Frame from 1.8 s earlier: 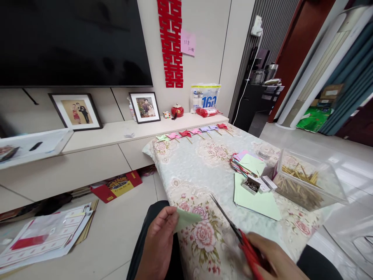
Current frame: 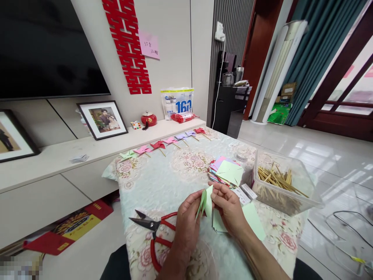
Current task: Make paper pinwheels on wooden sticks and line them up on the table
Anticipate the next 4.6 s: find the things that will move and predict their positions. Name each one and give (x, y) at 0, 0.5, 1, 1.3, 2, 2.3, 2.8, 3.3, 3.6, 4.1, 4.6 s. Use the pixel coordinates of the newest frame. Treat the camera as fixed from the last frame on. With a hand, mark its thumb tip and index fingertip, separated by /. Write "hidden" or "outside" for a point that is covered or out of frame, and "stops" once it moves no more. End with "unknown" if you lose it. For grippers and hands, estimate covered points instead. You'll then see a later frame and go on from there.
left hand: (206, 201)/(207, 192) (210, 204)/(209, 189) (202, 194)/(201, 194) (205, 196)/(206, 195) (205, 197)/(201, 188) (204, 197)/(202, 191) (204, 196)/(200, 191) (200, 196)/(209, 190) (205, 196)/(205, 189) (203, 197)/(203, 194) (207, 200)/(206, 187)
right hand: (210, 192)/(210, 185) (218, 190)/(217, 179) (213, 195)/(212, 181) (212, 197)/(214, 177) (214, 198)/(212, 178) (214, 199)/(212, 180) (214, 196)/(212, 181) (218, 190)/(219, 179) (213, 195)/(213, 183) (219, 190)/(215, 180) (212, 196)/(214, 179)

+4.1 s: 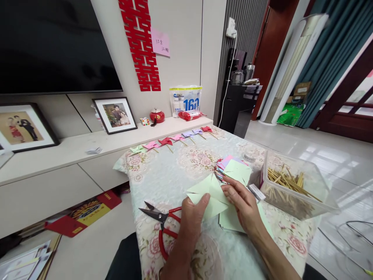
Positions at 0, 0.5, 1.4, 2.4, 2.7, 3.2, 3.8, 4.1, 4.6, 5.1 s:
light green paper square with diagonal slits: (209, 196) (213, 199) (217, 196) (221, 195) (217, 200) (214, 202) (207, 195) (206, 193) stops
left hand: (211, 193)/(211, 191) (215, 196)/(214, 184) (199, 185)/(210, 185) (207, 190)/(215, 185) (219, 199)/(217, 187) (219, 200)/(216, 191) (210, 193)/(208, 188) stops
right hand: (228, 188)/(223, 178) (221, 193)/(222, 177) (225, 189)/(228, 175) (228, 186)/(234, 172) (224, 189)/(228, 174) (221, 194)/(223, 174) (220, 199)/(216, 187) (216, 208)/(209, 206) (217, 208)/(208, 203) (219, 207)/(211, 210)

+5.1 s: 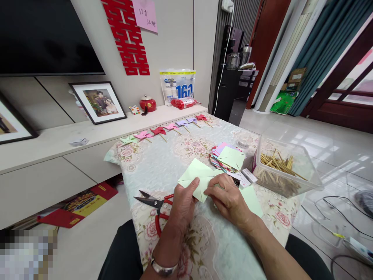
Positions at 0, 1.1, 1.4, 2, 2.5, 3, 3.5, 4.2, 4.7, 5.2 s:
light green paper square with diagonal slits: (199, 179) (203, 178) (204, 176) (206, 177) (206, 182) (203, 178) (205, 177) (207, 179) (208, 179) (206, 187)
left hand: (204, 179)/(204, 180) (205, 179)/(205, 178) (205, 180)/(206, 183) (205, 183)/(206, 185) (207, 182)/(209, 180) (203, 180)/(203, 179) (206, 182)/(206, 182) (207, 184)/(208, 186) (210, 185)/(208, 187) (207, 188)/(206, 189)
right hand: (213, 192)/(205, 195) (207, 193)/(204, 197) (210, 187)/(208, 192) (211, 185)/(212, 191) (213, 184)/(212, 188) (210, 192)/(204, 195) (211, 189)/(210, 194) (212, 189)/(215, 195) (213, 189)/(216, 195) (222, 176)/(222, 162)

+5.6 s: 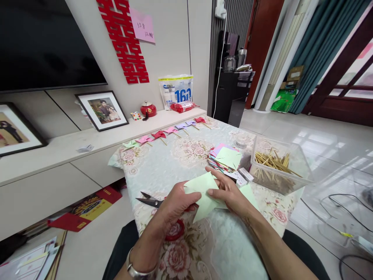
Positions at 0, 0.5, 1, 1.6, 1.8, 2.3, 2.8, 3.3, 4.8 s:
light green paper square with diagonal slits: (205, 194) (204, 197) (206, 195) (204, 196) (202, 197) (203, 197) (199, 190) (203, 194) (204, 196)
left hand: (203, 194)/(203, 190) (201, 197)/(202, 191) (201, 199)/(205, 188) (203, 199)/(206, 190) (204, 197)/(204, 191) (205, 200)/(205, 191) (202, 192)/(199, 184) (208, 196)/(205, 190) (204, 193)/(203, 188)
right hand: (208, 192)/(205, 169) (205, 198)/(204, 168) (206, 193)/(207, 167) (205, 195)/(204, 169) (204, 197)/(203, 170) (204, 195)/(203, 170) (208, 183)/(207, 180) (203, 191)/(205, 193) (206, 187)/(207, 169)

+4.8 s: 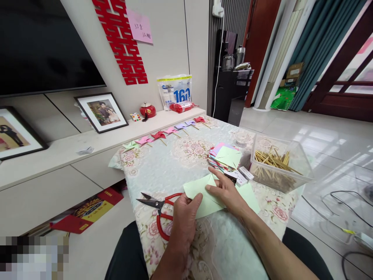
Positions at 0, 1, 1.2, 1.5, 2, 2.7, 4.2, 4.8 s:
right hand: (206, 186)/(207, 169) (206, 188)/(204, 190) (204, 190)/(203, 192) (204, 192)/(204, 195) (206, 192)/(206, 195) (207, 182)/(208, 169) (203, 191)/(204, 172) (205, 185)/(204, 171)

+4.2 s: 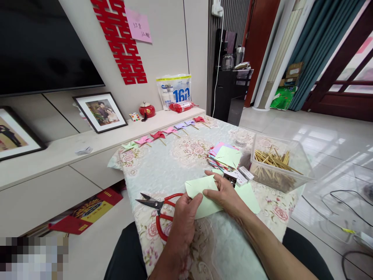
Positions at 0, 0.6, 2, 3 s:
light green paper square with diagonal slits: (203, 195) (203, 194) (185, 188) (190, 191)
left hand: (205, 193)/(204, 185) (204, 192)/(204, 187) (188, 185)/(187, 184) (195, 192)/(195, 188)
right hand: (203, 191)/(204, 172) (205, 185)/(204, 171) (208, 189)/(201, 185) (197, 200)/(201, 205)

